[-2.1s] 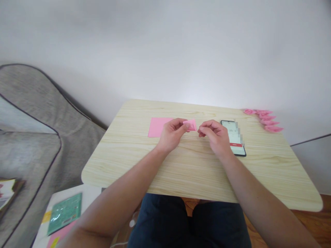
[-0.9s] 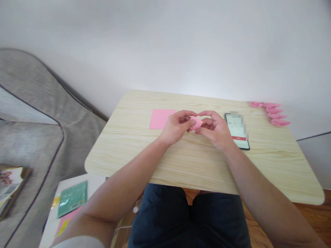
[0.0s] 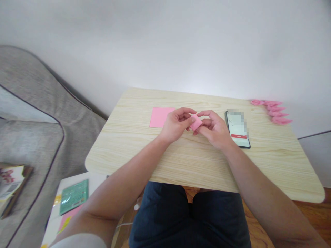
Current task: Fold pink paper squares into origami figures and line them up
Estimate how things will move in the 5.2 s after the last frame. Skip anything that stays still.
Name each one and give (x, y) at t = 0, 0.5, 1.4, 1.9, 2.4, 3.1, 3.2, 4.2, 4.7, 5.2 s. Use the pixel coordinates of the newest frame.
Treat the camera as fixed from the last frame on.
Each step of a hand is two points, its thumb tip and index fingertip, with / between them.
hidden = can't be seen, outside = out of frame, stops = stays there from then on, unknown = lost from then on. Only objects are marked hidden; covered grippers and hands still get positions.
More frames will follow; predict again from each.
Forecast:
partly folded pink origami paper: (195, 122) (196, 121) (198, 115) (198, 120) (199, 123) (200, 125) (200, 125) (197, 125) (195, 123) (197, 119)
left hand: (199, 119)/(197, 114) (199, 119)/(197, 113) (198, 116)/(196, 118) (197, 118)/(193, 123) (198, 122)/(196, 125) (198, 124)/(196, 127) (198, 124)/(197, 127) (198, 119)/(195, 123) stops
right hand: (195, 128)/(198, 117) (196, 128)/(197, 117) (200, 118)/(201, 119) (204, 118)/(203, 122) (204, 119)/(204, 124) (204, 120)/(203, 123) (204, 120)/(203, 123) (200, 120)/(199, 125) (200, 120)/(201, 122) (202, 118)/(203, 122)

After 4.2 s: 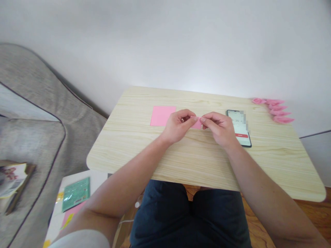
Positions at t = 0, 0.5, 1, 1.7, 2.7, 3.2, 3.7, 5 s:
partly folded pink origami paper: (198, 123) (197, 122) (198, 118) (200, 118) (208, 149) (206, 173) stops
left hand: (199, 118)/(196, 122) (197, 116)/(194, 121) (200, 116)/(196, 123) (197, 116)/(193, 123) (201, 144)/(206, 144) (202, 170)/(207, 170) (200, 174)/(205, 173) (203, 184)/(204, 178)
right hand: (202, 119)/(201, 123) (202, 118)/(202, 121) (203, 117)/(204, 121) (200, 126)/(203, 129) (212, 143)/(211, 150) (213, 173)/(209, 168) (214, 176)/(206, 167) (217, 181)/(212, 176)

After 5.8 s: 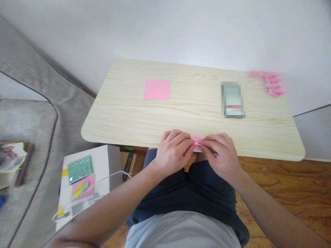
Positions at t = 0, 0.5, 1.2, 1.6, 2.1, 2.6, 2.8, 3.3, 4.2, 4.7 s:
partly folded pink origami paper: (197, 143) (197, 143) (196, 143) (197, 143) (197, 152) (201, 143) (201, 140) (203, 139) (203, 138) (202, 134)
left hand: (193, 146)/(194, 144) (193, 141)/(191, 141) (193, 140)/(198, 135) (192, 144)/(197, 137) (189, 154)/(199, 147) (200, 140)/(201, 144) (202, 138)/(201, 139) (201, 137)/(199, 136) (201, 145)/(204, 145) (201, 136)/(200, 137)
right hand: (202, 147)/(200, 145) (201, 140)/(202, 143) (201, 140)/(204, 140) (207, 145)/(202, 141) (205, 156)/(201, 152) (202, 143)/(202, 142) (203, 141)/(203, 138) (209, 138)/(207, 136) (206, 138)/(207, 136) (206, 138)/(208, 132)

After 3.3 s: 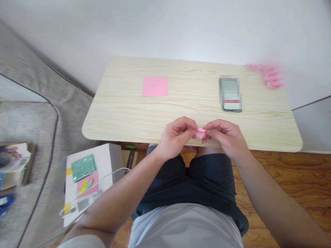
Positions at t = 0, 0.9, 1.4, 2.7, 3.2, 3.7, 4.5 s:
partly folded pink origami paper: (201, 133) (201, 132) (200, 128) (196, 98) (186, 74) stops
left hand: (199, 131)/(197, 130) (199, 138)/(202, 139) (199, 130)/(198, 131) (194, 94)/(195, 99) (185, 67)/(186, 74) (186, 75)/(188, 78) (186, 75)/(187, 77)
right hand: (206, 131)/(204, 130) (204, 131)/(205, 130) (204, 132)/(205, 126) (197, 98)/(196, 103) (186, 72)/(187, 80) (189, 77)/(190, 85) (189, 77)/(191, 75)

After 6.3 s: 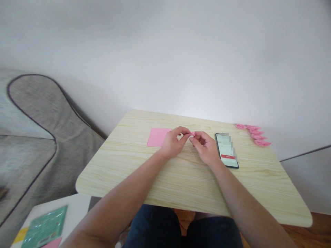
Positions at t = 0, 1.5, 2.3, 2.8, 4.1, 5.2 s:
partly folded pink origami paper: (192, 134) (192, 138) (191, 137) (192, 139) (191, 142) (191, 142)
left hand: (190, 135)/(191, 134) (191, 138)/(191, 137) (193, 137)/(189, 137) (193, 138)/(189, 139) (189, 141)/(190, 143) (189, 141)/(190, 142)
right hand: (191, 138)/(191, 135) (194, 137)/(193, 136) (192, 138)/(191, 137) (191, 140)/(190, 142) stops

